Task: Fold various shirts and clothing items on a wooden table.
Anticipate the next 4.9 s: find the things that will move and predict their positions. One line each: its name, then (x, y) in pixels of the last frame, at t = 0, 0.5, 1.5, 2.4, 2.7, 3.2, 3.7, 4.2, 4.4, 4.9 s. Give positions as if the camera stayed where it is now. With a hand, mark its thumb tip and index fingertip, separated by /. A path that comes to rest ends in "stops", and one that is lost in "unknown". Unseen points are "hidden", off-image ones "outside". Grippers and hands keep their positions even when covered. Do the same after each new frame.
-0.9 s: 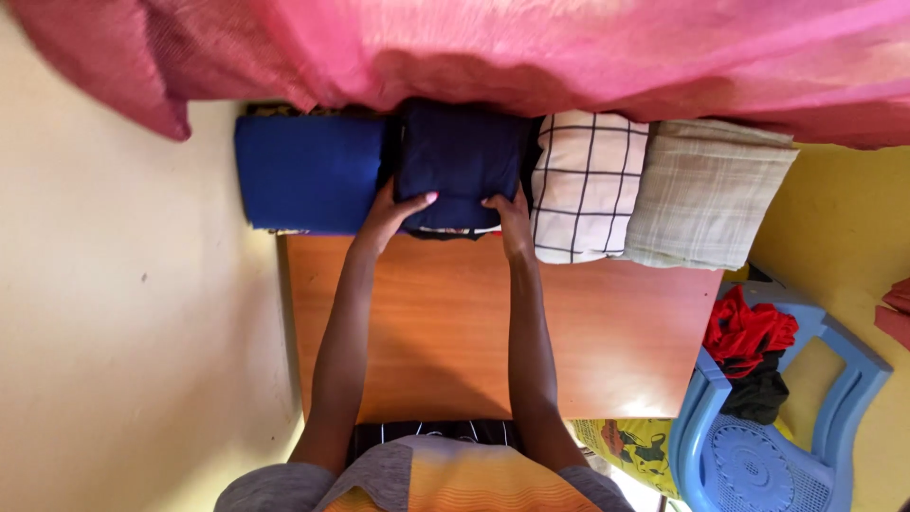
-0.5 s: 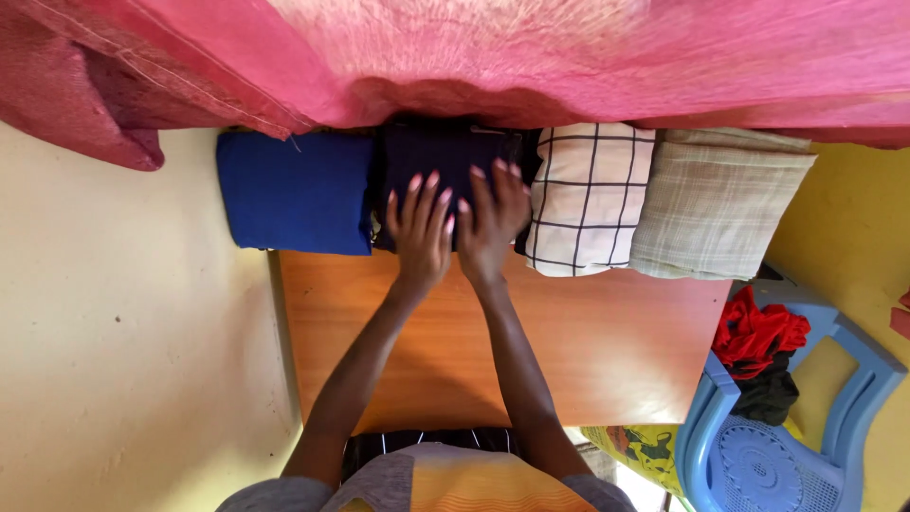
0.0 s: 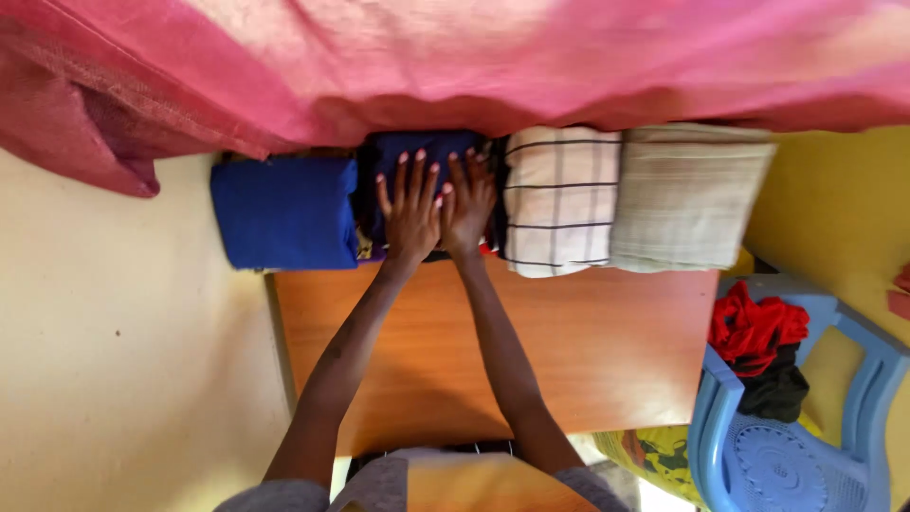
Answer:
folded navy garment: (427, 185) (451, 196) stops
dark green fringed scarf: (769, 393) (769, 393) (769, 393) (705, 405) (759, 464) (795, 473) (698, 459) (521, 399) (504, 414) (488, 331)
left hand: (439, 196)/(433, 164) (517, 373)/(535, 358) outside (795, 469)/(803, 450) (749, 421)/(734, 407) (844, 466)/(833, 450) (706, 479)/(696, 463) (562, 452)/(562, 440) (466, 446)/(470, 434) (475, 405)/(461, 403)
right hand: (449, 186)/(456, 157) (522, 370)/(522, 366) outside (723, 420)/(731, 420) outside/(794, 485) (851, 508)/(826, 476) (715, 497)/(721, 469) (553, 450)/(565, 422) (599, 421)/(602, 417) (507, 369)/(529, 344)

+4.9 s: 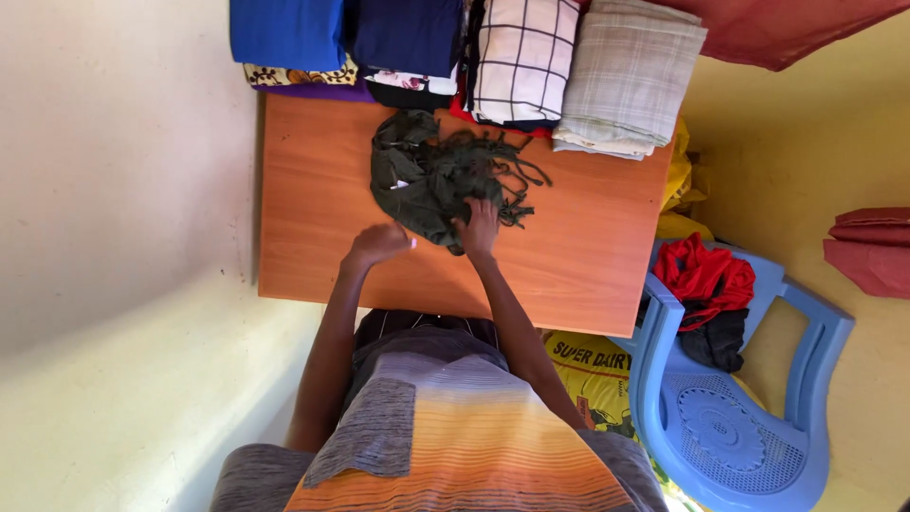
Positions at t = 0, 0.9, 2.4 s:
dark green fringed scarf: (438, 182) (435, 187) (456, 213)
left hand: (413, 242)/(400, 244) (355, 137)/(347, 142) (415, 133)/(431, 134)
right hand: (449, 217)/(475, 191) (615, 269)/(597, 265) (524, 214)/(528, 212)

